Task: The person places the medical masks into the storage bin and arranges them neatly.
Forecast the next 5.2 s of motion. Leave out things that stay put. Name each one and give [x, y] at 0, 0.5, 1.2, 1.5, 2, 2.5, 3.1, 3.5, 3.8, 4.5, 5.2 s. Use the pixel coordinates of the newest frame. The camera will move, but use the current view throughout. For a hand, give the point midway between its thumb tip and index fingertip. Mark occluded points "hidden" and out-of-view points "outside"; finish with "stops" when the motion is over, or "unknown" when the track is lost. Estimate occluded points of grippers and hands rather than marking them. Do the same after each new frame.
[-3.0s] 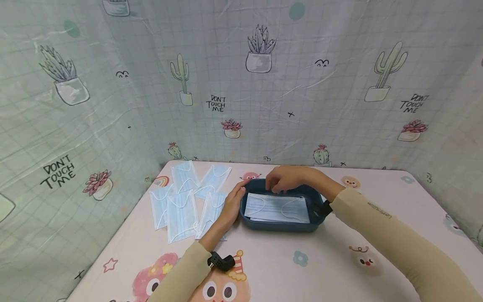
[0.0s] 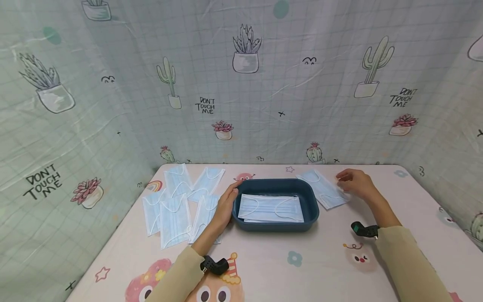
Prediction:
light blue medical mask: [324, 189] [324, 189] [324, 189] [324, 188] [324, 188] [326, 188] [328, 188] [328, 188] [328, 188] [331, 180] [328, 172]
right hand: [337, 181] [335, 184] [334, 187] [333, 188] [333, 188] [335, 187] [335, 186] [335, 187] [335, 186] [335, 174] [332, 167]

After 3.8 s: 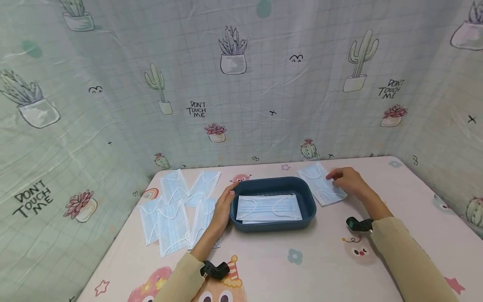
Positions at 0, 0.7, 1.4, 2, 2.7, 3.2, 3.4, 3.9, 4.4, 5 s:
light blue medical mask: [322, 185] [324, 176] [320, 169] [322, 175] [316, 184] [314, 184] [314, 184] [311, 185] stops
right hand: [330, 181] [329, 169] [326, 163] [323, 166] [316, 173] [314, 174] [314, 174] [311, 177] [310, 179] [307, 182]

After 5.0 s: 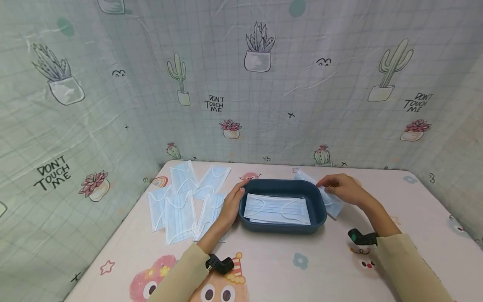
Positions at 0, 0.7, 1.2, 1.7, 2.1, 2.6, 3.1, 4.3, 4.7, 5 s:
light blue medical mask: [321, 191] [320, 193] [322, 189] [326, 177] [320, 172] [292, 188] [280, 209] stops
right hand: [320, 188] [320, 189] [323, 182] [329, 171] [323, 167] [295, 183] [282, 199] [276, 199] stops

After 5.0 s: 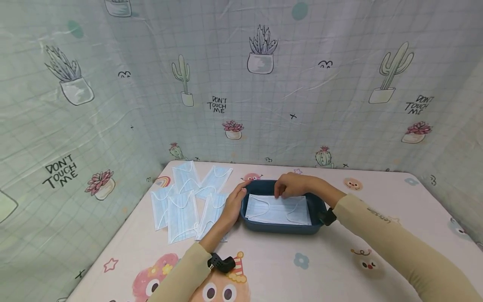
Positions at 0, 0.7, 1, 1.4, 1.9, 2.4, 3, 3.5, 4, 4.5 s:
right hand: [279, 198] [281, 197] [282, 191] [293, 181] [308, 171] [312, 174] [307, 180] [312, 177] [310, 181] [308, 182]

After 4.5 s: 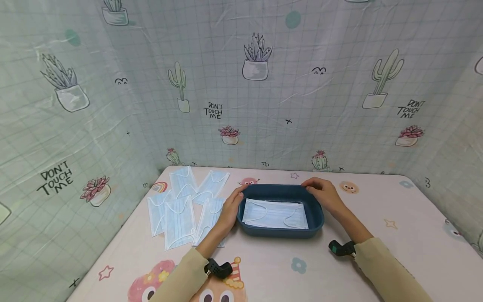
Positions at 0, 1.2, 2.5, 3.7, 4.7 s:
left hand: [243, 189] [243, 190] [243, 189] [243, 189] [183, 173]

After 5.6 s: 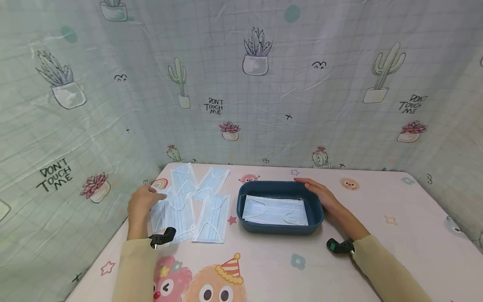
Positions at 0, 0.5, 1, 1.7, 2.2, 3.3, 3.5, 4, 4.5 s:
light blue medical mask: [158, 211] [160, 210] [161, 208] [158, 197] [153, 178] [194, 156] [205, 156] [242, 161] [273, 173]
left hand: [155, 197] [152, 205] [150, 200] [150, 189] [147, 174] [192, 156] [202, 157] [236, 162] [265, 167]

